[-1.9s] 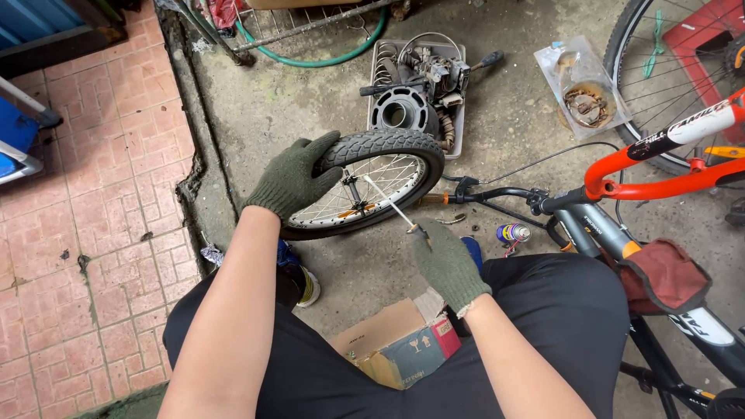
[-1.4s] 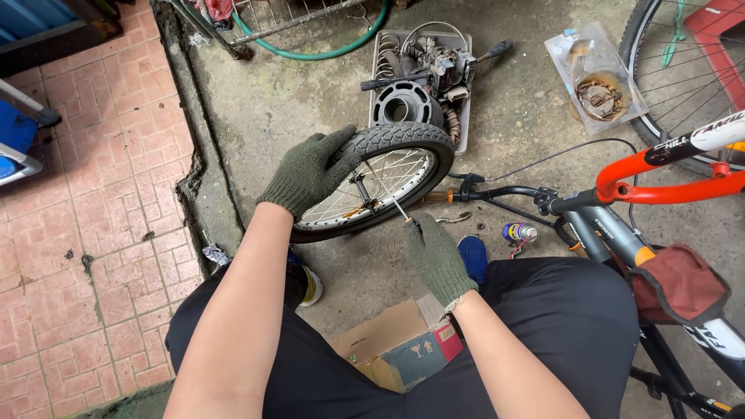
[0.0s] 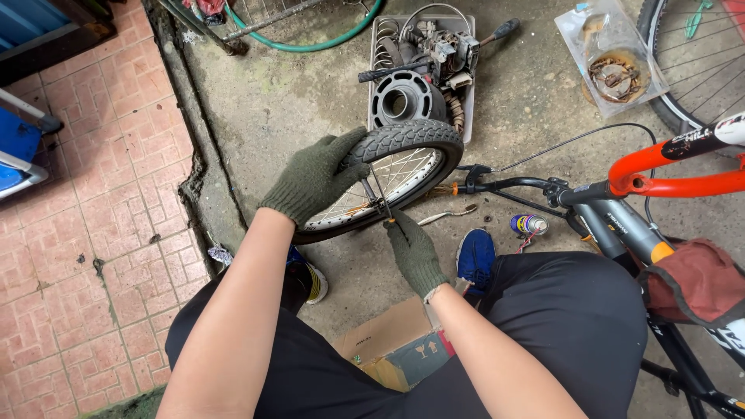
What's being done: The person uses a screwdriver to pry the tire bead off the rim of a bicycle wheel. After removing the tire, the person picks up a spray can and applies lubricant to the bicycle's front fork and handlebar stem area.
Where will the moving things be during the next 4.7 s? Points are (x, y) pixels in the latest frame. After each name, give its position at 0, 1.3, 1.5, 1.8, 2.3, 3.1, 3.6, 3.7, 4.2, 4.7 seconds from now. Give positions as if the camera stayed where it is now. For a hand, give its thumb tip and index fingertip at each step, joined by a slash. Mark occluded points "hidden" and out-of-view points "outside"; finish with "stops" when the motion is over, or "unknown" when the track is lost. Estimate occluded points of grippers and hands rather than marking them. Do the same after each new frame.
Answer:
small bicycle wheel with black tire: (372, 180) (370, 186) (368, 186) (372, 186) (373, 185) (362, 192) (365, 189) (364, 190) (367, 190) (362, 195)
screwdriver with gray and orange handle: (391, 218) (395, 209) (405, 207) (430, 175) (426, 179) (434, 189) (429, 190) (424, 190) (432, 186) (417, 193)
left hand: (362, 170)/(363, 131) (360, 181)/(360, 136) (356, 178)/(361, 135) (366, 182)/(374, 142) (370, 178)/(368, 147) (342, 181)/(346, 146) (348, 179)/(350, 144) (349, 181)/(351, 145) (352, 187)/(357, 149) (363, 156)/(343, 170)
right hand: (394, 221)/(391, 211) (381, 229)/(399, 222) (406, 230)/(416, 191) (419, 181)/(445, 153) (417, 185)/(429, 164) (433, 209)/(444, 188) (419, 200)/(435, 185) (418, 197)/(434, 187) (413, 193)/(437, 177) (399, 199)/(416, 186)

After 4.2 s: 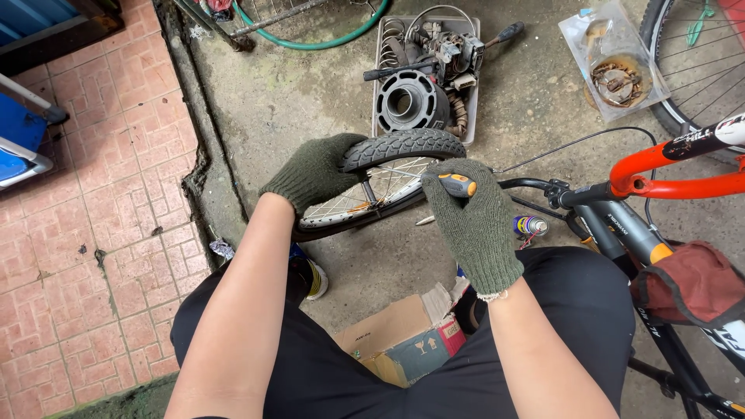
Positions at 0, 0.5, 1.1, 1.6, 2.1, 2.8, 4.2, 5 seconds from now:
screwdriver with gray and orange handle: (438, 178) (423, 185) (410, 223) (434, 219) (404, 215) (400, 218) (385, 217) (411, 207)
left hand: (358, 179)/(364, 141) (369, 148)/(349, 162) (368, 151)/(363, 151) (369, 148)/(359, 146) (331, 176)/(350, 126) (335, 179)/(358, 128) (367, 193)/(391, 140) (362, 182)/(386, 135)
right hand: (419, 186)/(443, 170) (405, 191)/(422, 178) (405, 232)/(416, 219) (428, 237)/(440, 235) (402, 221)/(406, 212) (400, 225)/(400, 212) (372, 225)/(376, 219) (413, 225)/(412, 195)

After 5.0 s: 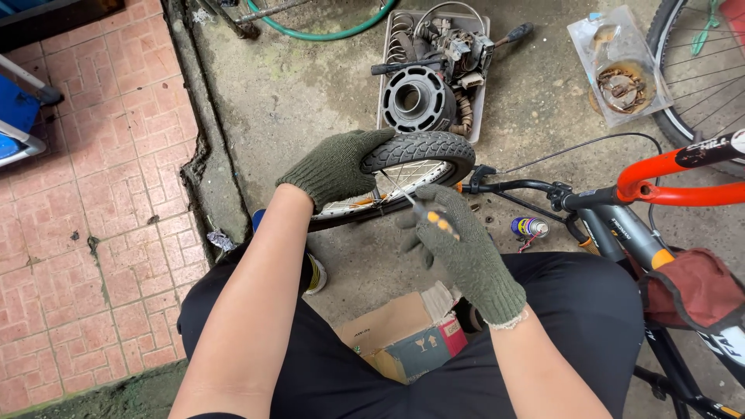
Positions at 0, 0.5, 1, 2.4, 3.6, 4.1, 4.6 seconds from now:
screwdriver with gray and orange handle: (417, 206) (434, 144) (412, 144) (438, 169) (449, 218) (430, 208) (411, 213)
left hand: (365, 179)/(391, 132) (378, 181)/(400, 142) (391, 159)/(395, 145) (375, 190)/(393, 143) (374, 145)/(358, 142) (363, 141)/(348, 139) (371, 138)/(353, 139)
right hand: (419, 224)/(417, 194) (413, 148)/(426, 136) (393, 145)/(410, 141) (427, 159)/(438, 154) (466, 238)/(460, 233) (435, 228)/(432, 211) (411, 233)/(414, 213)

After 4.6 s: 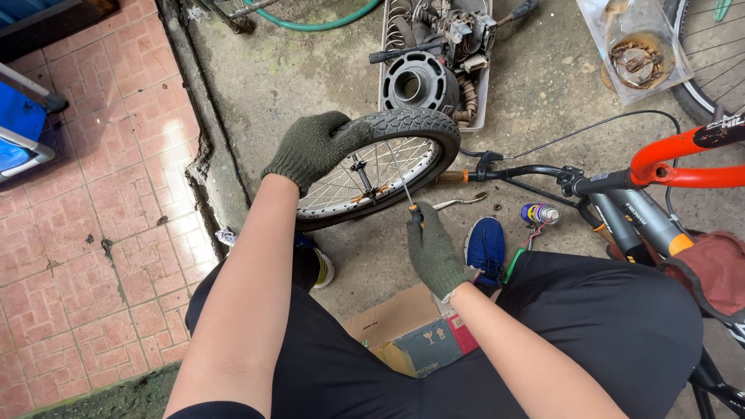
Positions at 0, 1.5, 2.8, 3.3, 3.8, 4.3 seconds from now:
small bicycle wheel with black tire: (367, 171) (365, 178) (355, 178) stops
screwdriver with gray and orange handle: (412, 206) (448, 168) (420, 178) (459, 192) (423, 194) (413, 198)
left hand: (366, 130)/(349, 132) (389, 152)/(366, 150) (364, 139)/(354, 129) (354, 135)/(347, 127) (350, 129)/(343, 125) (351, 128)/(343, 123)
right hand: (412, 226)/(415, 205) (428, 162)/(433, 158) (433, 197)/(429, 183) (472, 210)/(466, 191) (429, 210)/(430, 195) (421, 209)/(419, 202)

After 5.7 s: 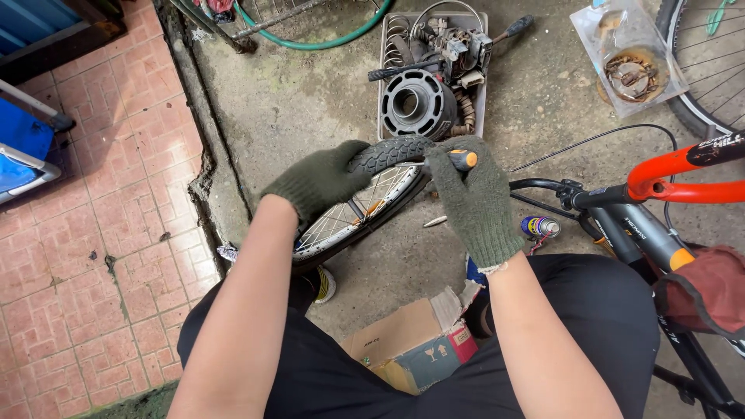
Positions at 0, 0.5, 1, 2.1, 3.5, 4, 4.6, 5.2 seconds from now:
screwdriver with gray and orange handle: (445, 161) (450, 161) (432, 186) (437, 205) (398, 212) (437, 172) (446, 154) (442, 162)
left hand: (382, 175)/(368, 153) (370, 179)/(363, 151) (352, 176)/(351, 147) (346, 177)/(340, 144) (350, 171)/(341, 144) (348, 167)/(343, 145) (399, 178)/(377, 132) (373, 189)/(390, 154)
right hand: (431, 152)/(444, 151) (501, 153)/(471, 158) (441, 202)/(442, 183) (441, 220)/(443, 213) (396, 223)/(400, 215) (428, 169)/(430, 169) (428, 144)/(437, 144) (426, 153)/(436, 148)

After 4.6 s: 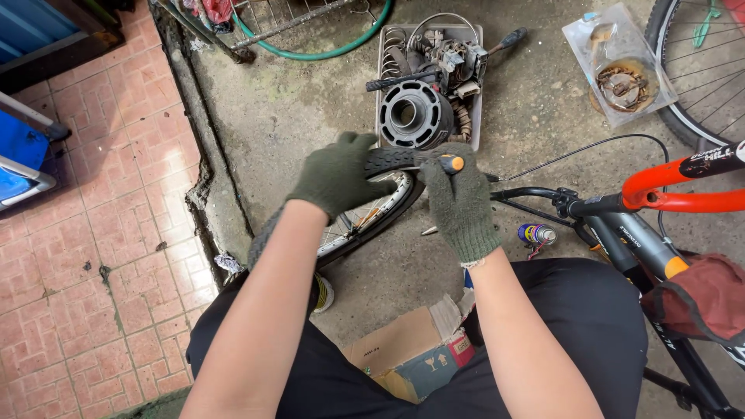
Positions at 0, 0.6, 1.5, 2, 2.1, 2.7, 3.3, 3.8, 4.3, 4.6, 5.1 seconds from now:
screwdriver with gray and orange handle: (440, 164) (437, 173) (437, 190) (439, 220) (426, 231) (405, 232) (390, 232) (400, 218) (393, 217) (427, 199) (400, 197)
left hand: (394, 188)/(372, 142) (369, 199)/(384, 164) (358, 194)/(378, 159) (352, 192)/(363, 150) (353, 188)/(361, 149) (348, 189)/(357, 150) (352, 189)/(360, 150) (340, 192)/(341, 152) (337, 188)/(334, 151) (348, 193)/(346, 155) (359, 203)/(364, 151)
right hand: (423, 155)/(431, 155) (421, 164)/(430, 159) (470, 170)/(466, 165) (452, 236)/(443, 212) (434, 252)/(433, 230) (404, 247)/(409, 242) (386, 245)/(387, 237) (398, 230)/(413, 193) (398, 240)/(392, 213) (407, 197)/(425, 199) (385, 193)/(392, 183)

